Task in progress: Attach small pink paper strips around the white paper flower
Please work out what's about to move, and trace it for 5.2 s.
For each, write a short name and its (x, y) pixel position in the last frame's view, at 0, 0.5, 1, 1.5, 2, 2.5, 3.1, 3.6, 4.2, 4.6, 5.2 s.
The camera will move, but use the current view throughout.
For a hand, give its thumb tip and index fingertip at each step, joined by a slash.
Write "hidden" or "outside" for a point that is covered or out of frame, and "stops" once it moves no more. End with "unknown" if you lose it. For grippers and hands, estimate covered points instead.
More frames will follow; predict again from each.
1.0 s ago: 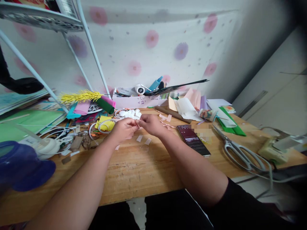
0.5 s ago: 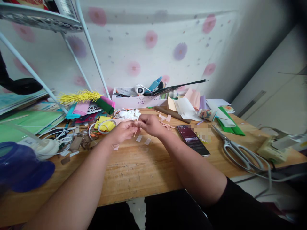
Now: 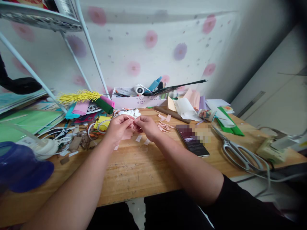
thin rolled pink paper stick: (134, 120) (133, 122) (135, 120) (135, 122) (135, 122) (136, 121) (134, 120) (135, 120) (137, 122) (138, 121) (152, 120)
left hand: (133, 121)/(134, 120) (132, 119)/(131, 122) (133, 121)/(134, 121) (134, 124)/(132, 122) (135, 124)/(134, 122) (136, 124)/(134, 123) (135, 123)/(135, 122) (135, 122)/(133, 121) (132, 119)/(135, 124) (135, 125)/(133, 129) (135, 123)/(134, 128)
right hand: (134, 120)/(136, 125) (134, 122)/(135, 124) (136, 121)/(137, 122) (135, 123)/(137, 125) (135, 120)/(138, 126) (137, 117)/(138, 125) (135, 119)/(137, 122) (135, 117)/(136, 122) (139, 116)/(142, 121) (141, 116)/(143, 120) (155, 118)/(159, 121)

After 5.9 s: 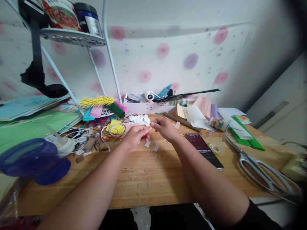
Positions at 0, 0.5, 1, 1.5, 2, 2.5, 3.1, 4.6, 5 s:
thin rolled pink paper stick: (150, 128) (150, 127) (150, 126) (148, 126) (147, 127) (157, 127) hidden (146, 129) (146, 128)
left hand: (149, 130)/(150, 134) (149, 128)/(150, 131) (149, 129)/(148, 131) (149, 129)/(147, 132) (148, 130)/(146, 134) (147, 129)/(147, 129) (146, 137)/(145, 139) (147, 130)/(145, 130) (147, 130)/(146, 130)
right hand: (152, 124)/(154, 128) (151, 124)/(152, 128) (152, 120)/(153, 129) (149, 124)/(151, 128) (148, 126)/(150, 130) (160, 127)/(163, 129) (159, 147)/(157, 146) (148, 130)/(147, 130) (147, 129)/(146, 128)

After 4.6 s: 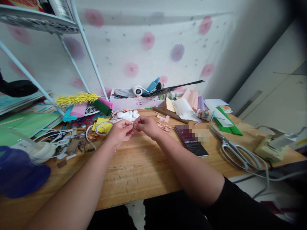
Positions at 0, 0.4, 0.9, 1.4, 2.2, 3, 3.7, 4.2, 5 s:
thin rolled pink paper stick: (133, 125) (133, 125) (131, 122) (131, 121) (132, 122) (143, 120) (139, 123) (135, 121) (137, 121)
pink paper square: hidden hidden hidden hidden hidden (125, 131) (125, 131) (131, 130) (130, 127)
left hand: (134, 126)/(133, 127) (134, 126)/(134, 126) (132, 122)/(131, 125) (132, 122)/(131, 125) (132, 123)/(134, 127) (121, 127)/(122, 127) (122, 130)/(122, 132) (132, 127)/(130, 124) (124, 118)/(127, 123)
right hand: (136, 126)/(135, 126) (134, 126)/(134, 124) (131, 123)/(129, 120) (133, 121)/(129, 118) (134, 122)/(132, 123) (145, 116)/(144, 121) (137, 123)/(139, 127) (136, 121)/(136, 120) (136, 122)/(136, 123)

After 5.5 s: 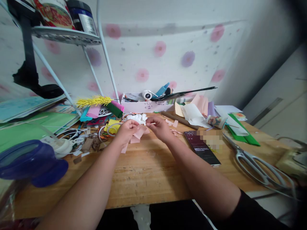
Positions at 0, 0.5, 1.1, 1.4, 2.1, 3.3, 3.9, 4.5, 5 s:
thin rolled pink paper stick: (150, 124) (146, 126) (146, 126) (147, 126) (145, 127) stops
left hand: (142, 128)/(139, 125) (145, 130)/(144, 127) (144, 129)/(144, 130) (145, 128)/(145, 130) (144, 129)/(143, 131) (145, 131)/(144, 133) (145, 129)/(144, 131) (145, 129)/(143, 128) (145, 131)/(143, 128)
right hand: (147, 125)/(147, 126) (144, 127)/(145, 127) (146, 128)/(145, 126) (146, 128)/(146, 127) (147, 128)/(145, 128) (147, 132)/(146, 130) stops

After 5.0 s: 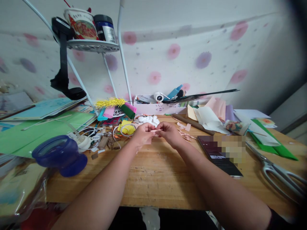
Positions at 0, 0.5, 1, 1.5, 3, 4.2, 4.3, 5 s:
left hand: (158, 133)/(155, 130) (157, 132)/(155, 131) (158, 132)/(155, 131) (158, 132)/(156, 133) (156, 133)/(155, 134) (155, 131)/(154, 136) (155, 132)/(153, 136) (155, 130)/(156, 135)

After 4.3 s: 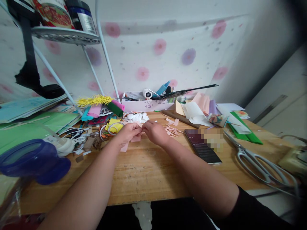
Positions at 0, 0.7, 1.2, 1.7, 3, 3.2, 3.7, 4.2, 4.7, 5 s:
left hand: (143, 129)/(141, 133) (143, 127)/(144, 131) (145, 130)/(145, 130) (143, 130)/(143, 132) (142, 130)/(143, 132) (143, 131)/(142, 131) (144, 131)/(142, 132) (146, 131)/(144, 134) (143, 126)/(143, 128) (142, 125)/(141, 124)

